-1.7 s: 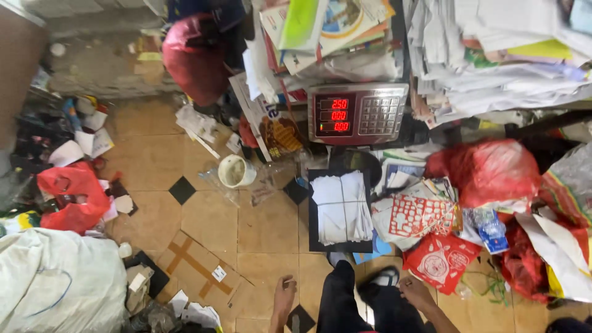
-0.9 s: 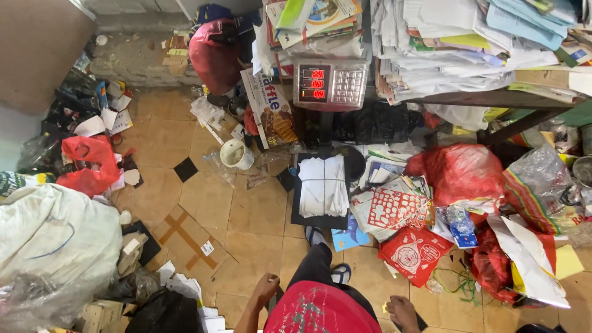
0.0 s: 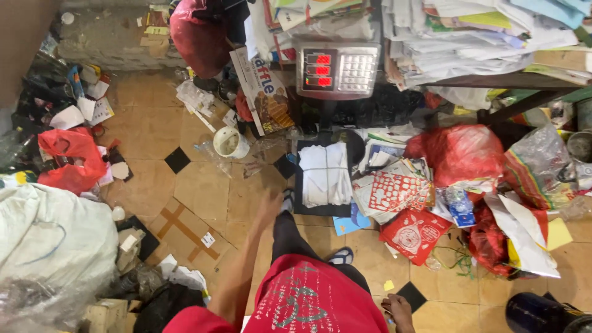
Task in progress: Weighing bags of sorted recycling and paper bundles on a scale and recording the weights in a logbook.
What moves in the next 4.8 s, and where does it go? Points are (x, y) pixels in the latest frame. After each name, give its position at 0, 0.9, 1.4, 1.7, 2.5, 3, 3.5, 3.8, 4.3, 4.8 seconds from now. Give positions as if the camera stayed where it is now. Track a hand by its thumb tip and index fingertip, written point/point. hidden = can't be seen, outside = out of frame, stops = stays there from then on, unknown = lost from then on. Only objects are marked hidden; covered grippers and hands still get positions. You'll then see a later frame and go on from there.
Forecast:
green-covered logbook: hidden outside outside outside (271, 70) (284, 108) (278, 85) (260, 73) (246, 65) (245, 74)
blue pencil: hidden hidden hidden hidden hidden (266, 120) (287, 152) (278, 145) (262, 132) (269, 136)
left hand: (281, 193)/(279, 190) (303, 32)/outside (306, 13)/(291, 5) (295, 5)/(295, 1) (270, 97)/(292, 103) (277, 145)/(290, 147) (282, 120)/(297, 123) (284, 104)/(299, 110) (288, 90)/(301, 99) (285, 95)/(299, 103)
right hand: (391, 292)/(387, 291) (329, 295)/(326, 296) (344, 258)/(343, 258) (351, 222)/(352, 223) (275, 142)/(277, 147) (263, 144)/(266, 143) (290, 133)/(293, 126) (279, 127)/(279, 118) (261, 118)/(262, 107) (262, 123)/(258, 112)

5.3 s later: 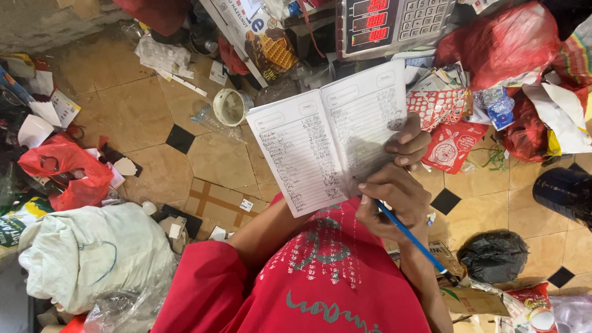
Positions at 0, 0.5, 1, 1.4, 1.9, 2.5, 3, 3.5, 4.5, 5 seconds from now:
green-covered logbook: (328, 137) (326, 134) (324, 136) (323, 136) (322, 138) (296, 145) (288, 150) (286, 151) stops
blue pencil: (407, 232) (406, 229) (399, 228) (405, 223) (423, 227) (399, 233) (403, 234) (402, 234) (405, 228) (403, 227)
left hand: (325, 114)/(350, 128) (318, 118)/(342, 131) (314, 120)/(339, 131) (311, 121)/(336, 132) (309, 120)/(334, 130) (308, 118)/(335, 128) (305, 115)/(332, 124) (304, 115)/(333, 124) (299, 119)/(328, 127) (297, 116)/(327, 123)
right hand: (366, 193)/(365, 185) (366, 186)/(365, 180) (365, 190)/(362, 182) (366, 188)/(366, 184) (369, 191)/(369, 186) (364, 184)/(369, 179) (363, 190)/(364, 188) (360, 187)/(361, 186) (362, 180)/(363, 182) (360, 181)/(362, 180)

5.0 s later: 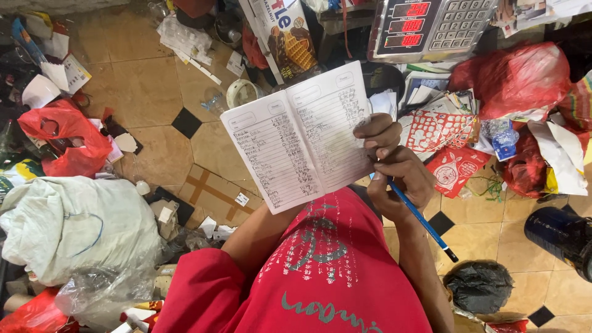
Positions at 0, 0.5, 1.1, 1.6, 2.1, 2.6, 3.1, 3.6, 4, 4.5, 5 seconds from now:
green-covered logbook: (299, 136) (302, 135) (302, 135) (302, 131) (302, 131) (315, 127) (337, 138) (326, 131) (305, 3) outside outside
blue pencil: (418, 216) (427, 218) (427, 214) (429, 208) (428, 207) (429, 203) hidden hidden hidden hidden hidden
tied bundle of white paper: hidden hidden hidden (387, 112) (387, 112) (387, 112) (387, 112) (387, 112) (387, 112) (387, 112) (411, 70)
left hand: (319, 104)/(347, 114) (318, 102)/(347, 112) (317, 106)/(345, 116) (315, 105)/(344, 115) (342, 102)/(383, 116) (335, 105)/(373, 111) (338, 121)/(363, 127) (324, 120)/(325, 122) (301, 2)/outside outside outside
right hand: (379, 167)/(382, 165) (384, 166)/(387, 167) (386, 167)/(390, 164) (389, 159)/(393, 158) (390, 159)/(393, 156) (391, 168)/(394, 163) (349, 177)/(354, 165) (358, 197)/(355, 177) (370, 191)/(372, 185) (348, 142)/(346, 144) (323, 95)/(344, 102)

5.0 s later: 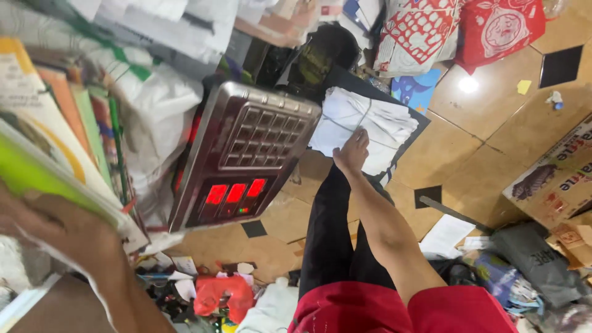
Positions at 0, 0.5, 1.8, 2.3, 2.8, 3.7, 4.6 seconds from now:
green-covered logbook: (51, 180) (36, 173) (15, 178) hidden hidden hidden hidden
tied bundle of white paper: (363, 130) (362, 120) (379, 140) (454, 208) (523, 267) (523, 287) outside
left hand: (35, 194)/outside (21, 192)/outside (5, 204)/outside unknown
right hand: (337, 147)/(362, 127) (346, 137)/(351, 136) (352, 131)/(354, 137) (386, 179)/(388, 181) (441, 226)/(436, 228) (453, 261)/(444, 260) outside

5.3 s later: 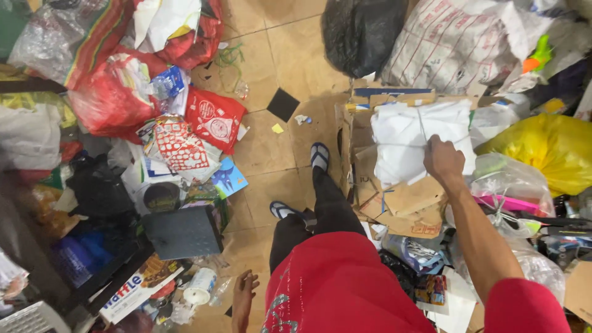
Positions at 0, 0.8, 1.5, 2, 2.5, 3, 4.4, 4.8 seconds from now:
tied bundle of white paper: (423, 142) (424, 151) (487, 169) (487, 169) (487, 169) hidden hidden hidden
tied paper bundle with red patterned top sheet: (179, 147) (179, 147) (179, 147) (179, 147) (179, 147) (179, 147) (179, 147) (171, 108)
left hand: (250, 273)/(252, 269) (250, 248)/(251, 243) (256, 259)/(257, 253) (274, 304)/(277, 297) (274, 270)/(277, 266) (257, 179)/(261, 177) (276, 185)/(281, 186) (279, 186)/(284, 188)
right hand: (426, 146)/(432, 144) (417, 164)/(428, 159) (391, 168)/(395, 162) (332, 199)/(335, 191) (314, 145)/(318, 142) (264, 94)/(267, 93) (246, 106)/(241, 92) (239, 103)/(237, 97)

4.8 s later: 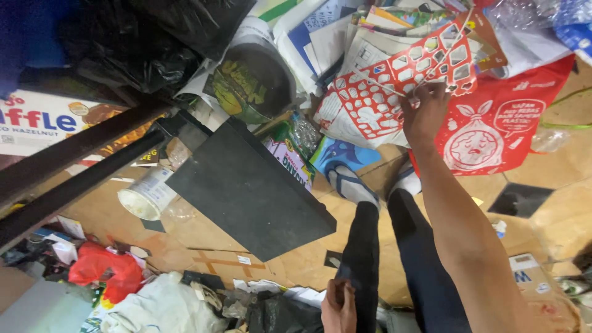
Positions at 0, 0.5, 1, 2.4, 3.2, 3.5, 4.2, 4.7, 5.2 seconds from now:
tied paper bundle with red patterned top sheet: (401, 79) (405, 87) (418, 132) outside (129, 261) (134, 257) (178, 211) (205, 162) (204, 158)
red printed tote bag: (490, 125) (490, 125) (490, 125) (490, 125) (490, 125) (490, 125) (490, 125) (490, 125) (469, 76)
left hand: (347, 282)/(347, 283) (342, 282)/(343, 281) (344, 292)/(344, 287) (238, 276)/(202, 261) (269, 216)/(236, 196) (271, 217)/(222, 203) (256, 194)/(205, 209) (251, 187)/(199, 196) (247, 185)/(199, 194)
right hand: (401, 99)/(412, 94) (406, 100)/(413, 99) (412, 119)/(419, 131) (227, 263)/(245, 249) (370, 193)/(366, 185) (445, 235)/(446, 228) (416, 174)/(416, 168) (453, 69)/(459, 32) (464, 74)/(461, 57)

